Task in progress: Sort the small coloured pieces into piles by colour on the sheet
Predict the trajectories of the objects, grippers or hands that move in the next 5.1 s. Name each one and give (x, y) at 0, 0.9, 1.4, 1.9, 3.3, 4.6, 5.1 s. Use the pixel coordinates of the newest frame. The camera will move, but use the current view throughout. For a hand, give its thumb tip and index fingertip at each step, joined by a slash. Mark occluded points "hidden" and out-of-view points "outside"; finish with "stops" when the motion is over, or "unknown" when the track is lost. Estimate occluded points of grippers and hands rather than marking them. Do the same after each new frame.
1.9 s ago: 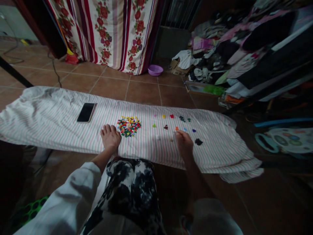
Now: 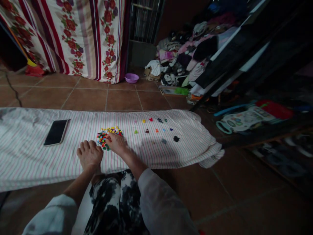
small brown piece: (106, 138) (147, 130) stops
right hand: (107, 139)/(106, 138) (150, 131)/(147, 128) (149, 131)/(146, 128) (150, 131)/(146, 129) (111, 146)/(108, 144) (108, 144)/(106, 144) (109, 144)/(107, 144)

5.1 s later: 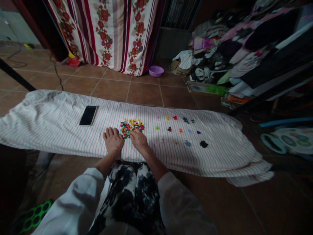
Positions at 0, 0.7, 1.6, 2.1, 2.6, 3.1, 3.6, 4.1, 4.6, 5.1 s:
small brown piece: hidden (129, 130) (138, 128) (160, 129) (167, 129) (173, 129) stops
right hand: (131, 135)/(129, 135) (130, 133)/(129, 134) (138, 131)/(136, 128) (161, 130)/(160, 127) unknown

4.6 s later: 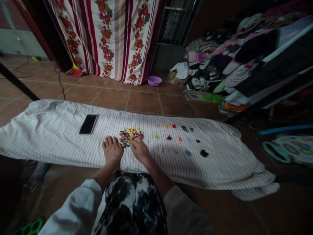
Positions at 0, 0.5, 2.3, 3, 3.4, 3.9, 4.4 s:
small brown piece: hidden hidden (149, 137) (174, 141) (172, 139) stops
right hand: (131, 144)/(128, 143) (127, 139)/(125, 139) (149, 137)/(148, 137) (174, 140)/(174, 139) (173, 142)/(171, 140) stops

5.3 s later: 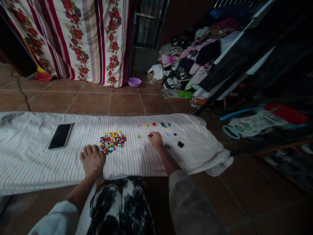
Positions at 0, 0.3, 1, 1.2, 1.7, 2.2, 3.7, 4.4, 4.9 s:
small brown piece: hidden hidden hidden hidden hidden hidden (104, 143) (132, 135) (153, 133)
right hand: (150, 137)/(149, 134) (149, 137)/(148, 135) (139, 133)/(137, 130) (114, 143)/(109, 142) (110, 143)/(107, 143) (106, 145)/(103, 144) (105, 144)/(102, 144) (133, 137)/(130, 135) (155, 135)/(152, 133)

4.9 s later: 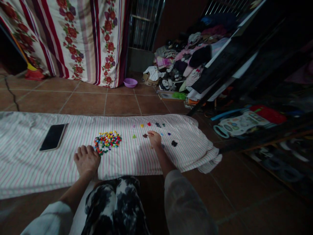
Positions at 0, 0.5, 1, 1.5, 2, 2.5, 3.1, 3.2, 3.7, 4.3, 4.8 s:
right hand: (150, 134)/(147, 133) (149, 135)/(144, 133) (149, 137)/(144, 133) (145, 137)/(144, 133) (143, 137)/(143, 133) (144, 136)/(143, 134) (132, 134)/(131, 133) (122, 138)/(120, 137) (98, 144)/(96, 145) stops

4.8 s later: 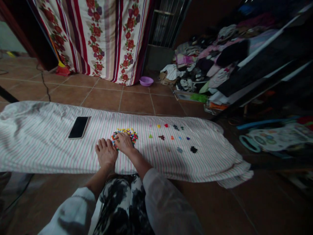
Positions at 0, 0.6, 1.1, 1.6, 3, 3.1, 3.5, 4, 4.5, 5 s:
small brown piece: (115, 138) (135, 137) (168, 139) (165, 139) stops
small orange piece: hidden hidden hidden hidden hidden hidden hidden hidden (117, 143) (146, 137)
right hand: (117, 140)/(115, 140) (136, 139)/(135, 138) (169, 140)/(167, 138) (168, 141)/(165, 139) (141, 147)/(137, 144) (135, 149)/(130, 146) (123, 148)/(120, 146) (117, 145)/(117, 144) (117, 143)/(116, 142) (147, 140)/(144, 137)

